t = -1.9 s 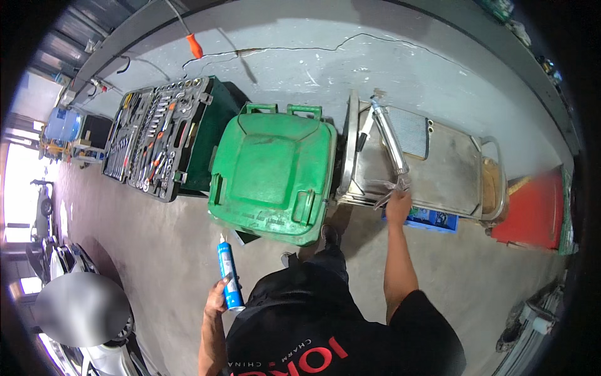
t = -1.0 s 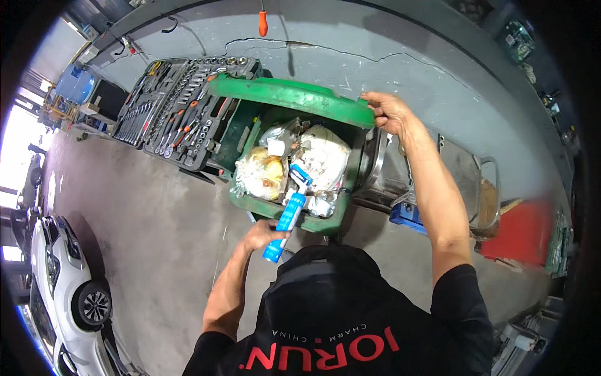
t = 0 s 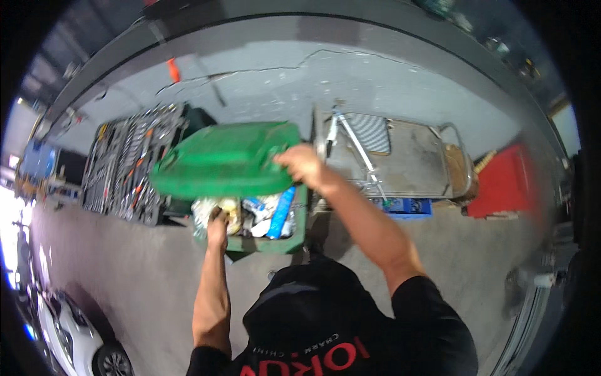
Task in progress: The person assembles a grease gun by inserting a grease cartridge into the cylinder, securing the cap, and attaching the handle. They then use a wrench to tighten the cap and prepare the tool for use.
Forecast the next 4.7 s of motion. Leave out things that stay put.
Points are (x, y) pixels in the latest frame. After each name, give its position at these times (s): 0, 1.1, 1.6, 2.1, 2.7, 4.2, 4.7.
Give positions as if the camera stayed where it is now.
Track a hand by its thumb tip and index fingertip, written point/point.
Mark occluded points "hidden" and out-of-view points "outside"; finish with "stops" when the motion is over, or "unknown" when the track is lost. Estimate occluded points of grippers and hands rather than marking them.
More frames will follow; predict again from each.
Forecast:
green trash bin lid: (228, 162) (315, 194) stops
chrome grease gun with green plunger knob: (359, 150) (355, 149) (370, 193) (382, 265) (434, 300) (483, 255) (500, 217)
left hand: (225, 210)/(224, 205) (254, 287)/(257, 287) (281, 208)/(270, 181) (299, 264)/(304, 245) (407, 313)/(418, 301) (494, 238)/(487, 234) (512, 235)/(510, 232)
right hand: (277, 159)/(282, 163) (369, 181)/(363, 186) (409, 237)/(397, 238) (420, 302)/(409, 298) (445, 325)/(436, 318) (472, 278)/(470, 280) (498, 210)/(503, 208)

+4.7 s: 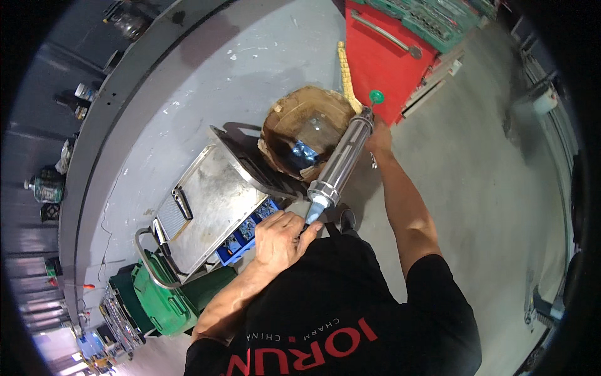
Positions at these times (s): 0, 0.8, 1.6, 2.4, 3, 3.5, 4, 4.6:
chrome grease gun with green plunger knob: (343, 160) (320, 152) (321, 147) (277, 137) (265, 164) (244, 168) (232, 172) (225, 196)
left hand: (318, 225)/(297, 231) (291, 225)/(271, 236) (290, 219)/(269, 232) (249, 200)/(234, 193) (253, 212)/(248, 209) (225, 210)/(219, 205) (189, 203)/(184, 200) (173, 195)/(171, 194)
right hand: (365, 130)/(372, 119) (342, 116)/(349, 108) (340, 114)/(347, 105) (332, 86)/(341, 82) (304, 111)/(315, 95) (288, 124)/(288, 103) (230, 178)/(214, 148) (219, 214)/(219, 209)

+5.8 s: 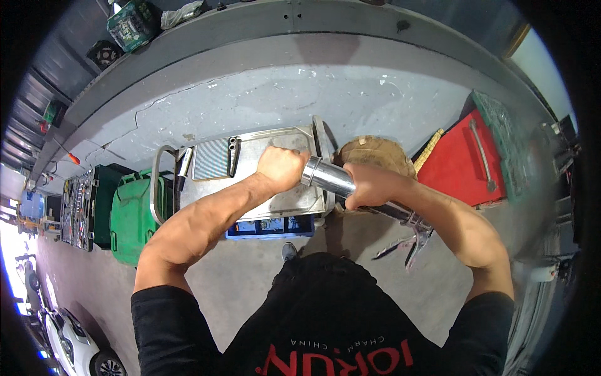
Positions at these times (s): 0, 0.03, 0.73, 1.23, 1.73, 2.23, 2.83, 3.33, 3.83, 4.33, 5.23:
chrome grease gun with green plunger knob: (357, 188) (356, 189) (340, 190) (342, 200) (342, 176) (292, 196) (224, 252) (138, 320) (118, 349) (134, 271) (128, 284)
left hand: (298, 169)/(297, 164) (297, 168)/(296, 163) (251, 112)/(277, 114) (268, 80)/(283, 110) (260, 102)/(276, 115) (236, 172)/(225, 163) (196, 296)/(182, 285) (142, 364)/(145, 349) outside/(130, 372) (124, 319)/(113, 303) (87, 294)/(91, 289)
right hand: (352, 203)/(351, 184) (352, 202)/(351, 183) (353, 204)/(320, 200) (348, 217)/(324, 208) (338, 189)/(330, 172) (298, 204)/(290, 187) (258, 261)/(240, 244) (158, 325)/(150, 308) (129, 353)/(127, 336) (144, 286)/(137, 274) (145, 287)/(146, 284)

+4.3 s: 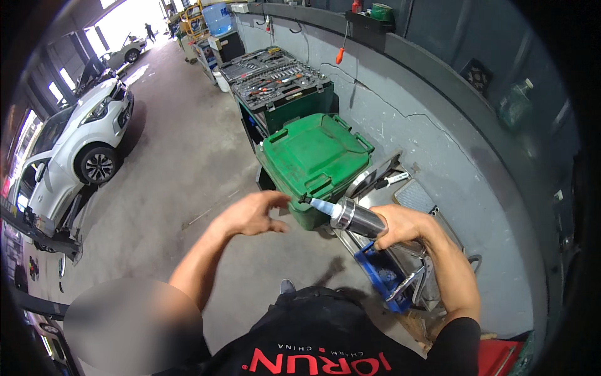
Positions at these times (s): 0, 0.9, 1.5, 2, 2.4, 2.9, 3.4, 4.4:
chrome grease gun with green plunger knob: (380, 228) (378, 234) (359, 238) (316, 242) (302, 229) (303, 222) (241, 221) (189, 124)
left hand: (284, 225)/(286, 198) (312, 172)/(325, 179) (287, 184)/(302, 189) (241, 174)/(268, 172) (242, 154)/(253, 165) (235, 180)/(236, 165) (205, 195)/(202, 194) (164, 132)/(162, 128)
right hand: (379, 249)/(372, 229) (381, 252)/(365, 243) (360, 255)/(349, 239) (336, 250)/(310, 250) (312, 245)/(301, 239) (297, 232)/(292, 227) (235, 223)/(230, 230) (178, 122)/(179, 131)

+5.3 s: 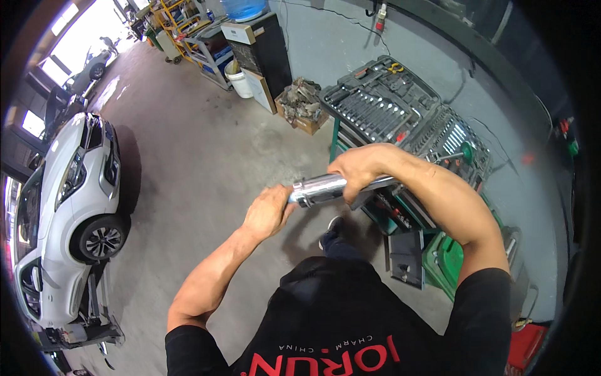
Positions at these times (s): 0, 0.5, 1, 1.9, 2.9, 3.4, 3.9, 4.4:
chrome grease gun with green plunger knob: (347, 183) (363, 129) (363, 110) (359, 115) (342, 115) (326, 94) (322, 92) (328, 98)
left hand: (294, 207)/(292, 192) (324, 141)/(320, 135) (319, 115)/(319, 111) (318, 116)/(315, 113) (302, 130)/(304, 125) (287, 106)/(288, 100) (282, 100)/(280, 95) (284, 103)/(285, 96)
right hand: (353, 203)/(342, 185) (373, 140)/(358, 132) (371, 123)/(360, 120) (362, 126)/(358, 127) (383, 120)/(388, 122) (369, 97)/(374, 111) (364, 98)/(366, 110) (369, 111)/(370, 119)

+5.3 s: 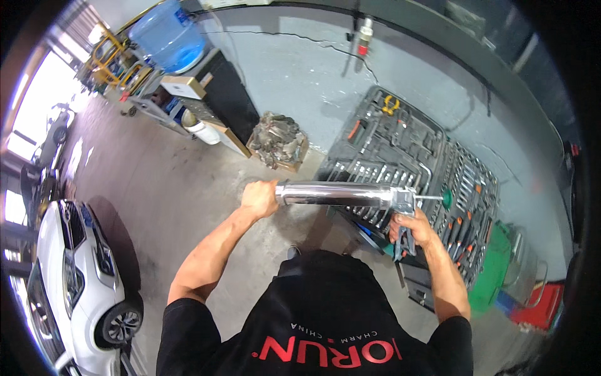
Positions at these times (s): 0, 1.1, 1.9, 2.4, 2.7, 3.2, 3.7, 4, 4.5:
chrome grease gun with green plunger knob: (338, 195) (293, 140) (270, 171) (275, 183) (280, 184) (259, 185) (222, 201) (209, 204) (204, 208)
metal pliers: (399, 129) (399, 129) (399, 129) (402, 121) (419, 102) (364, 208) (293, 201) (274, 166) (232, 185)
left hand: (272, 199)/(272, 186) (293, 158)/(307, 157) (294, 215)/(289, 199) (296, 226)/(287, 211) (303, 224)/(290, 212) (280, 222)/(262, 217) (232, 236)/(212, 224) (208, 237)/(192, 224) (198, 242)/(184, 225)
right hand: (397, 216)/(397, 224) (310, 216)/(314, 196) (399, 149)/(396, 139) (396, 146)/(390, 141) (421, 101)/(418, 94) (354, 187)/(341, 178) (302, 227)/(289, 215) (293, 186)/(296, 179) (255, 209)/(251, 196)

